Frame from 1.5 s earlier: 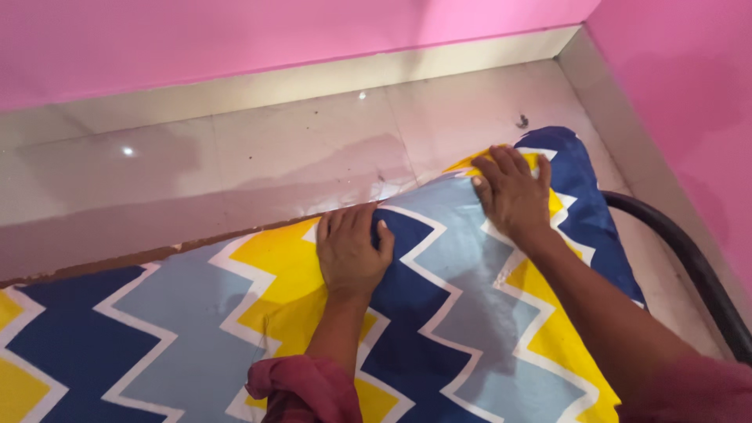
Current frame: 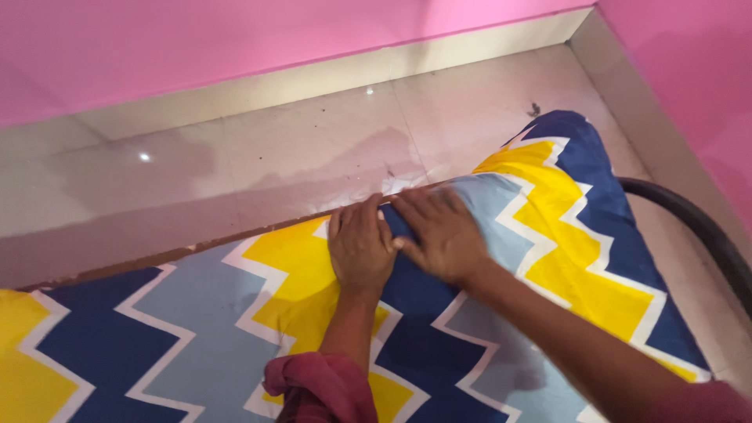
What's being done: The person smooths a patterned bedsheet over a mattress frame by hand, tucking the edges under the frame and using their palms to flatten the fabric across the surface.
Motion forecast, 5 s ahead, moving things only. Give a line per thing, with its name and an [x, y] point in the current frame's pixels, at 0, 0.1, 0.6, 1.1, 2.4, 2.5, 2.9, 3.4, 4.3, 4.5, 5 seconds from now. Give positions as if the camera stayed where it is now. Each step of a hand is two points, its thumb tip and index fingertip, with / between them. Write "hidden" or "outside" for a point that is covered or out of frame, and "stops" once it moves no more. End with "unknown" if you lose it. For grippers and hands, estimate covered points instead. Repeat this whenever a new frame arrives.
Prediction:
zigzag patterned bedsheet: [417, 329] [413, 327] [424, 323] [457, 306] [470, 288] [466, 286] [467, 287] [468, 285] [478, 293] [492, 289] [508, 295]
left hand: [379, 215]/[376, 197] [384, 215]/[382, 203] [413, 214]/[401, 202] [485, 195]/[466, 179] [477, 197]/[460, 180] [476, 197]/[459, 179] [478, 197]/[458, 181] [473, 197]/[458, 180] [529, 181]/[491, 192] [527, 182]/[494, 188] [556, 170]/[540, 167]
right hand: [394, 243]/[397, 197] [417, 221]/[423, 188] [470, 175]/[479, 148] [481, 174]/[506, 190] [532, 164]/[531, 165] [534, 155]/[539, 165] [528, 147]/[538, 168] [489, 209]/[489, 171] [536, 145]/[537, 159] [570, 160]/[571, 153] [555, 169]/[553, 156]

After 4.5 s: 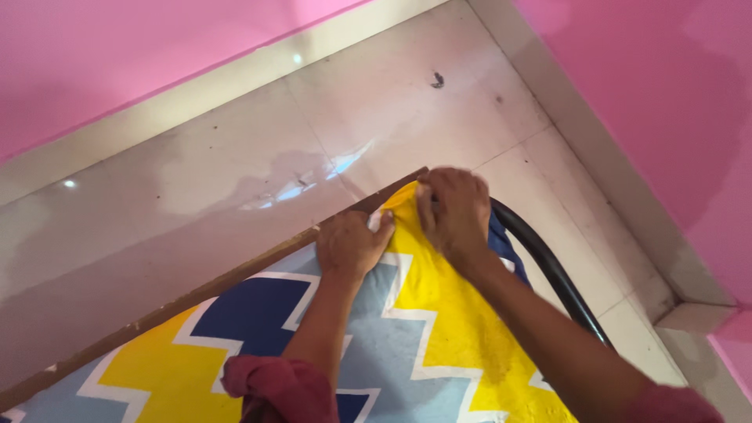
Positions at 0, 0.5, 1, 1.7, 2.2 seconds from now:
zigzag patterned bedsheet: [364, 335] [381, 336] [389, 321] [407, 310] [407, 306]
left hand: [391, 213]/[367, 219] [414, 198]/[402, 195] [415, 202]/[403, 188] [414, 200]/[406, 185] [409, 199]/[403, 187]
right hand: [418, 193]/[422, 181] [415, 194]/[415, 178] [429, 192]/[426, 169] stops

